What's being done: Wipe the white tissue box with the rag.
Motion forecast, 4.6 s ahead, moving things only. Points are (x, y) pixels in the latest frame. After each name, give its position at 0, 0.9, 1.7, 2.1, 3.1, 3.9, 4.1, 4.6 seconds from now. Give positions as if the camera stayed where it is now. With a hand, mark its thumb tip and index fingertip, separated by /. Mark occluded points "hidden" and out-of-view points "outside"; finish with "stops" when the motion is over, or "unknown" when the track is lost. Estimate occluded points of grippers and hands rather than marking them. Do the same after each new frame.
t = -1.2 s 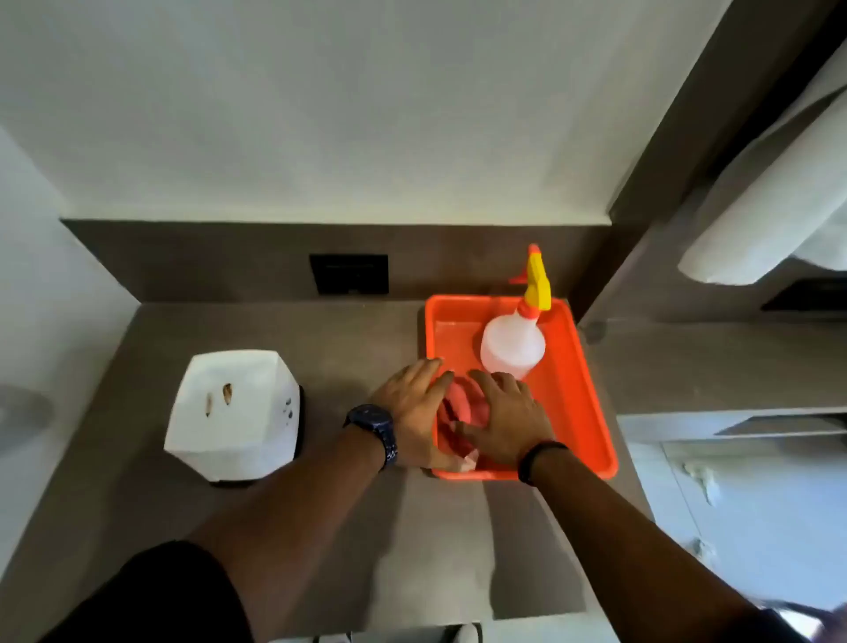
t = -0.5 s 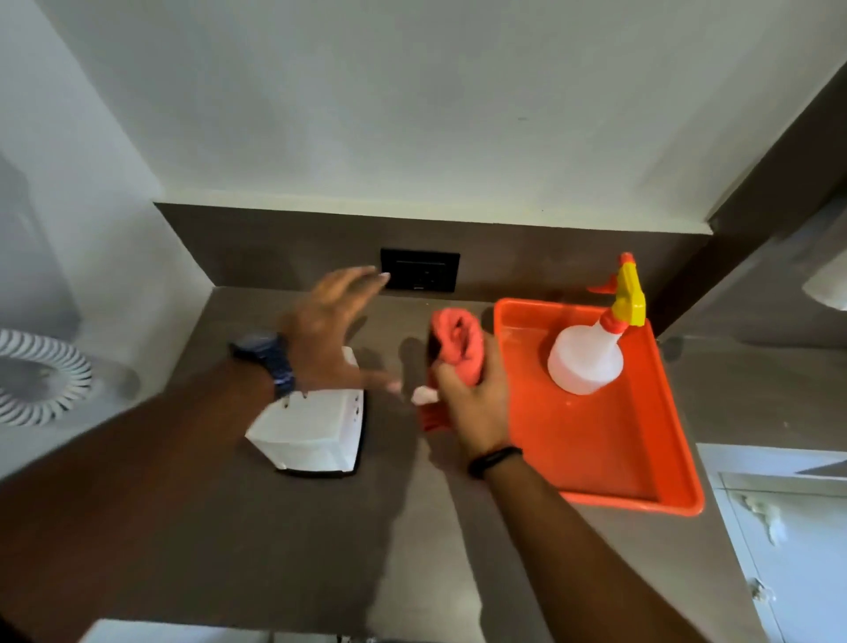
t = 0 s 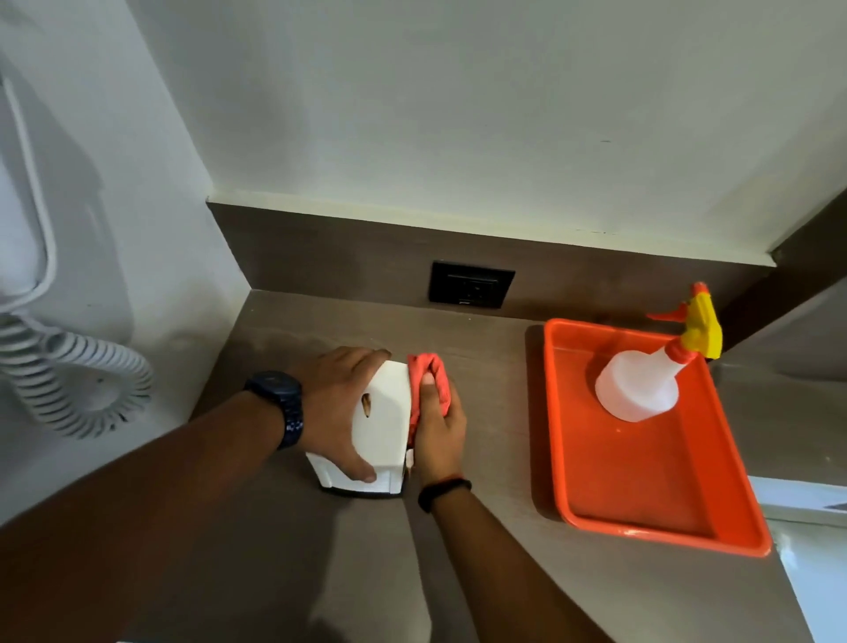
red cloth rag: (427, 387) (428, 415) (428, 404) (424, 377) (424, 392) (374, 371) (384, 393) (387, 385)
left hand: (375, 476)/(389, 353) (376, 479)/(388, 352) (378, 479)/(391, 347) (379, 476)/(388, 347) (375, 476)/(369, 334) (366, 470)/(329, 320) stops
right hand: (425, 375)/(418, 366) (426, 400)/(404, 407) (428, 389)/(409, 390) (424, 364)/(415, 361) (431, 367)/(423, 355) (368, 381)/(368, 352) (348, 426)/(347, 396) (342, 414)/(338, 390)

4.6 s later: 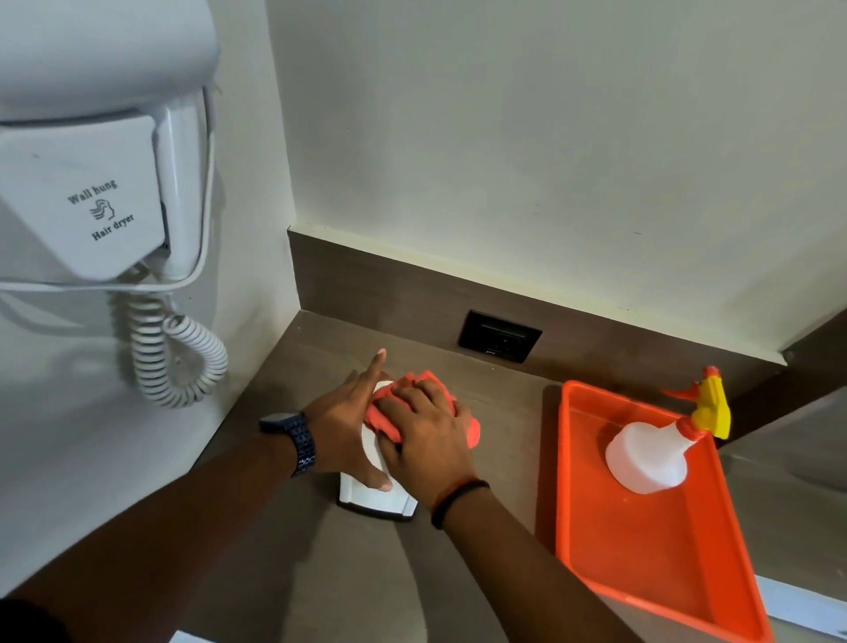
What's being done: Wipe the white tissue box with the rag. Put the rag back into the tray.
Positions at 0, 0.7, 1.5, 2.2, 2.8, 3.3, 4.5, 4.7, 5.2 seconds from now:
red cloth rag: (421, 410) (512, 443) (475, 447) (443, 423) (441, 418) (438, 407) (447, 414) (444, 448) (629, 455)
left hand: (389, 487)/(380, 347) (450, 465)/(433, 390) (398, 493)/(419, 383) (400, 488)/(431, 383) (400, 485)/(428, 381) (396, 489)/(425, 387) (396, 481)/(425, 381) (398, 484)/(427, 380) (536, 499)/(511, 391)
right hand: (378, 428)/(376, 407) (539, 416)/(539, 412) (479, 419)/(484, 408) (442, 415)/(444, 389) (446, 409)/(437, 401) (448, 397)/(431, 389) (451, 403)/(438, 399) (459, 424)/(440, 417) (645, 442)/(623, 428)

